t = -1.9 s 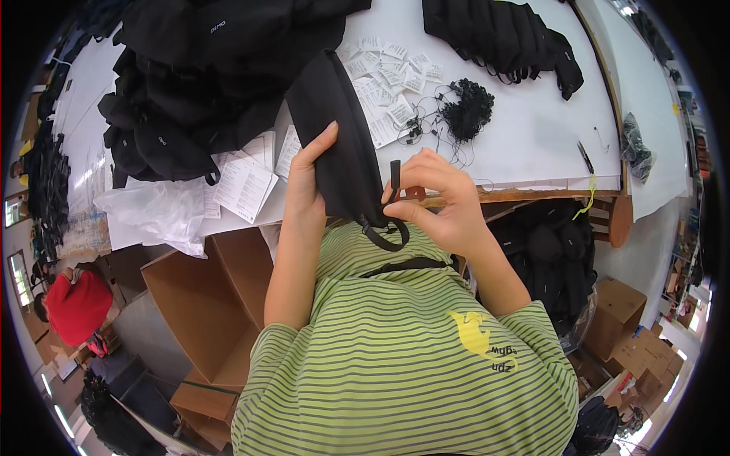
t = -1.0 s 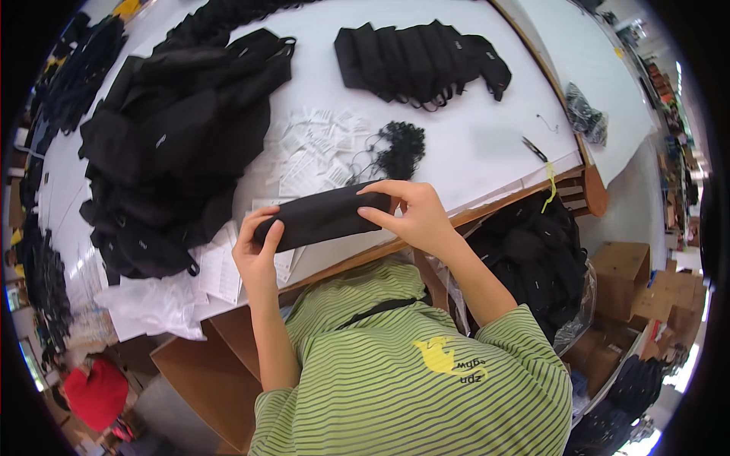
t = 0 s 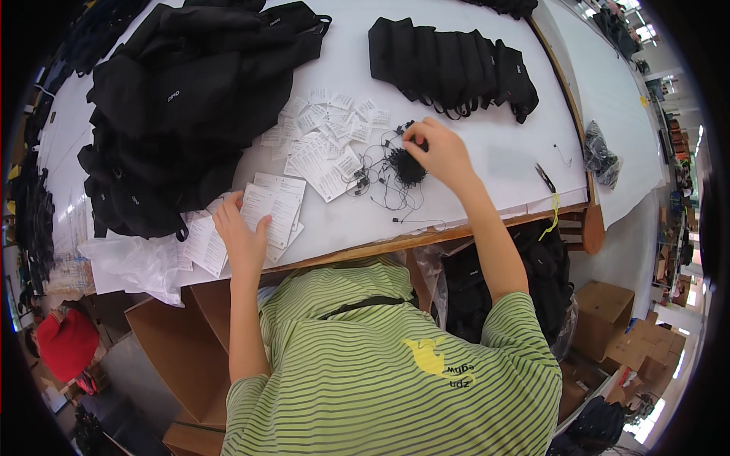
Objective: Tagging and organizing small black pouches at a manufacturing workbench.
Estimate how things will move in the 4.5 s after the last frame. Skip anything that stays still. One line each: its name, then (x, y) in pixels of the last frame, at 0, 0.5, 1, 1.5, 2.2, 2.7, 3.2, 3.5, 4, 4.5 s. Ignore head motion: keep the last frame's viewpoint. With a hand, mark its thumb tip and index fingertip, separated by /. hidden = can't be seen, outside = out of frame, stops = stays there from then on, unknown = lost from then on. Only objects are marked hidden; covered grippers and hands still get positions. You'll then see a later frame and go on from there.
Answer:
black zippered pouch: hidden hidden hidden hidden (206, 188) (206, 188) (223, 174) (204, 181) (197, 213) (191, 220)
folded black and white hang tag: (274, 207) (276, 207) (281, 210) (298, 223) (311, 256) (330, 258) (302, 238) (293, 213) (252, 217) (262, 243)
thin black tag string: (401, 137) (365, 154) (356, 175) (315, 205) (315, 228) (320, 229) (319, 245) (310, 230) (254, 238) (251, 236)
left hand: (264, 217)/(243, 196) (258, 200)/(242, 195) (297, 214)/(270, 192) (307, 220)/(301, 214) (306, 232)/(311, 233) (312, 231)/(311, 231) (202, 173)/(196, 172) (204, 186)/(197, 188) (241, 247)/(238, 232) (207, 254)/(205, 251)
right hand: (408, 146)/(412, 142) (367, 144)/(371, 141) (359, 152)/(355, 131) (320, 209)/(319, 185) (321, 231)/(320, 224) (319, 220)/(323, 220) (315, 231)/(319, 234) (305, 216)/(307, 217) (256, 243)/(252, 234) (281, 222)/(281, 212)

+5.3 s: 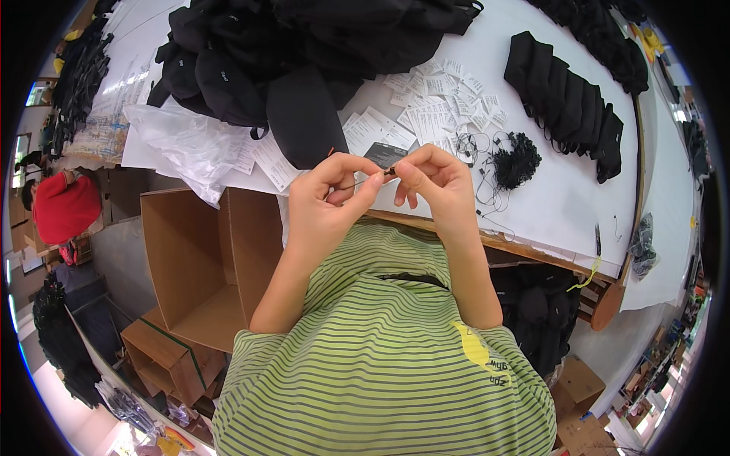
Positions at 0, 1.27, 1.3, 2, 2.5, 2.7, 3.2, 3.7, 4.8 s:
black zippered pouch: (303, 116) (347, 117) (347, 116) (392, 193) (383, 226) (375, 242) (416, 247) (425, 250) (437, 242)
folded black and white hang tag: (386, 155) (440, 123) (436, 119) (473, 213) (466, 224) (495, 221) (525, 178) (519, 176) (441, 194)
thin black tag string: (383, 174) (456, 155) (458, 156) (512, 230) (438, 205) (458, 209) (480, 211) (491, 224) hidden
left hand: (374, 180)/(372, 175) (316, 115)/(313, 107) (315, 115)/(311, 107) (356, 197)/(363, 182) (355, 247)/(340, 231) (350, 255)/(343, 241) (386, 255)/(385, 234) (397, 258)/(397, 239) (407, 241)/(413, 225)
right hand: (399, 168)/(399, 170) (475, 155)/(468, 160) (477, 156)/(471, 161) (549, 232)/(534, 220) (455, 247)/(442, 219) (479, 232)/(484, 204) (534, 164)/(520, 167) (534, 159)/(519, 166) (438, 204)/(459, 217)

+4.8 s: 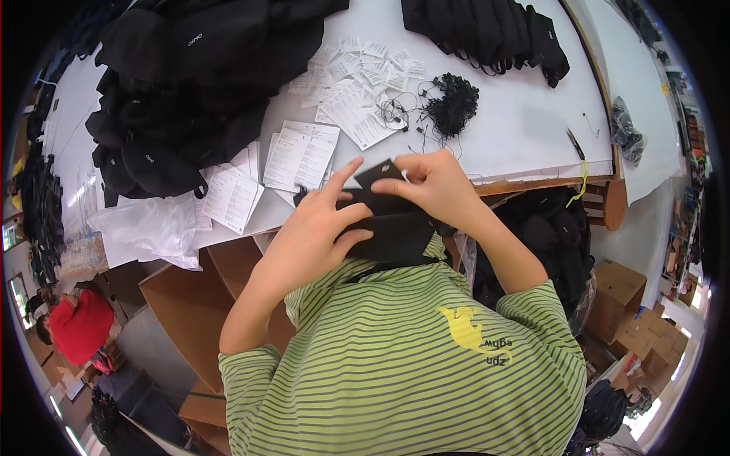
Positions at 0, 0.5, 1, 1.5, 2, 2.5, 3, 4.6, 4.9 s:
black zippered pouch: (386, 228) (370, 225) (389, 157) (393, 169) (352, 140) (353, 151) (374, 170) (305, 155) (306, 154)
left hand: (365, 236)/(364, 218) (358, 135)/(358, 133) (330, 89)/(325, 82) (374, 150)/(371, 145) (357, 166)/(332, 136) (360, 163)/(353, 146) (377, 173)/(372, 158) (297, 146)/(315, 142) (291, 143)/(308, 140)
right hand: (381, 186)/(409, 188) (401, 253)/(408, 234) (417, 182)/(422, 170) (411, 187)/(417, 178) (391, 184)/(398, 169) (403, 147)/(393, 142) (399, 121)/(407, 118) (353, 210)/(355, 199) (363, 217)/(365, 204)

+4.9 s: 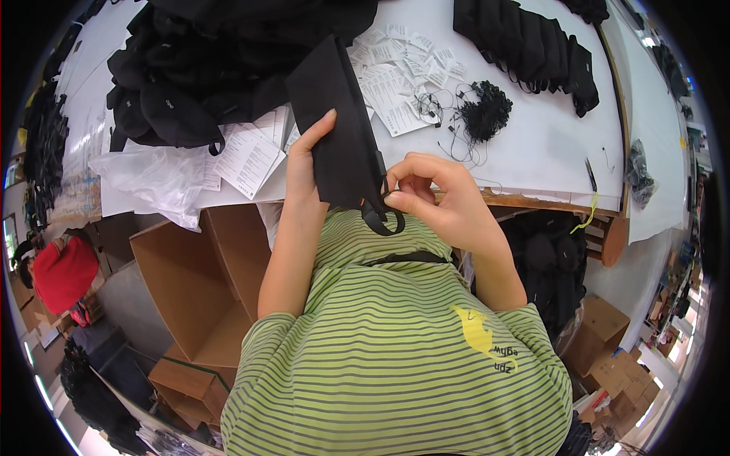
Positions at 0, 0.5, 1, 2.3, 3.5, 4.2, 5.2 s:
black zippered pouch: (338, 128) (367, 112) (405, 143) (582, 69) stops
folded black and white hang tag: hidden hidden hidden (338, 128) (338, 141) (366, 154) (385, 187)
thin black tag string: hidden hidden hidden (418, 105) (436, 125) (406, 156) (396, 163)
left hand: (327, 112)/(344, 113) (346, 125)/(358, 106) (372, 137)/(361, 117) (332, 148)/(313, 109) (369, 157)/(345, 129) (383, 162)/(378, 141) (389, 171)/(389, 159)
right hand: (390, 200)/(394, 187) (408, 161)/(417, 124) (463, 154)/(463, 134) (413, 106)/(421, 105) (444, 129)/(445, 125) (407, 165)/(412, 161) (395, 166)/(399, 163)

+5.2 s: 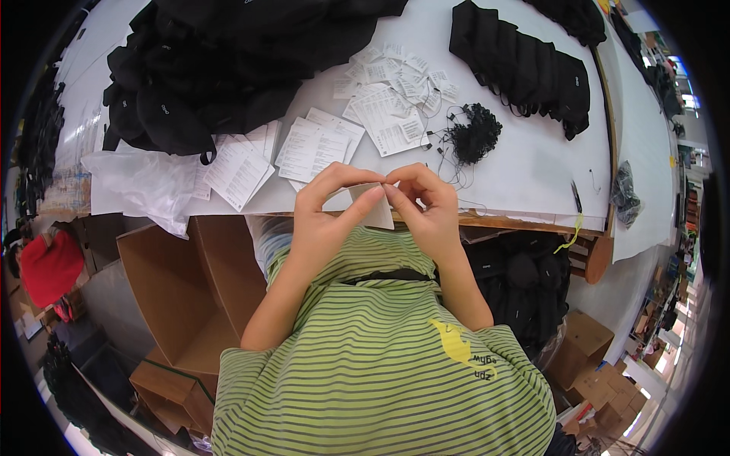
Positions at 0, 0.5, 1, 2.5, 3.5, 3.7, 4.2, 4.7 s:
folded black and white hang tag: (372, 207) (363, 208) (360, 212) (372, 196) (356, 230) (378, 238) (363, 181) hidden
thin black tag string: (383, 185) (383, 181) hidden (392, 174) (377, 196) (378, 205) (380, 209) hidden
left hand: (376, 193)/(377, 181) (366, 187)/(364, 179) (366, 192)/(360, 188) (379, 211)/(377, 178) (371, 198)/(368, 196) (371, 199)/(367, 201) (346, 129)/(338, 127) outside/(204, 0)

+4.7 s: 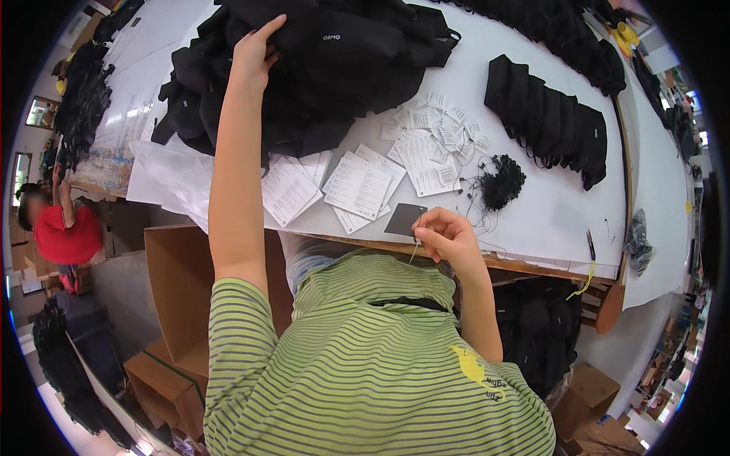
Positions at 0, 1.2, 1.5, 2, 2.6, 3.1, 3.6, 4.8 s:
black zippered pouch with white logo: (328, 36) (403, 183) (405, 185) (402, 183) stops
folded black and white hang tag: hidden (457, 285) (436, 275) (398, 258) (402, 261) (401, 251) (422, 239) (418, 247)
thin black tag string: hidden (464, 281) (438, 257) (417, 244) (416, 245) (409, 246) (427, 231) (414, 231)
left hand: (285, 17)/(277, 24) (424, 255)/(434, 250) (419, 253)/(430, 241) (402, 242)/(403, 233) (403, 248)/(403, 236) (397, 242)/(397, 236) (397, 239)/(399, 233) (410, 238)/(407, 233)

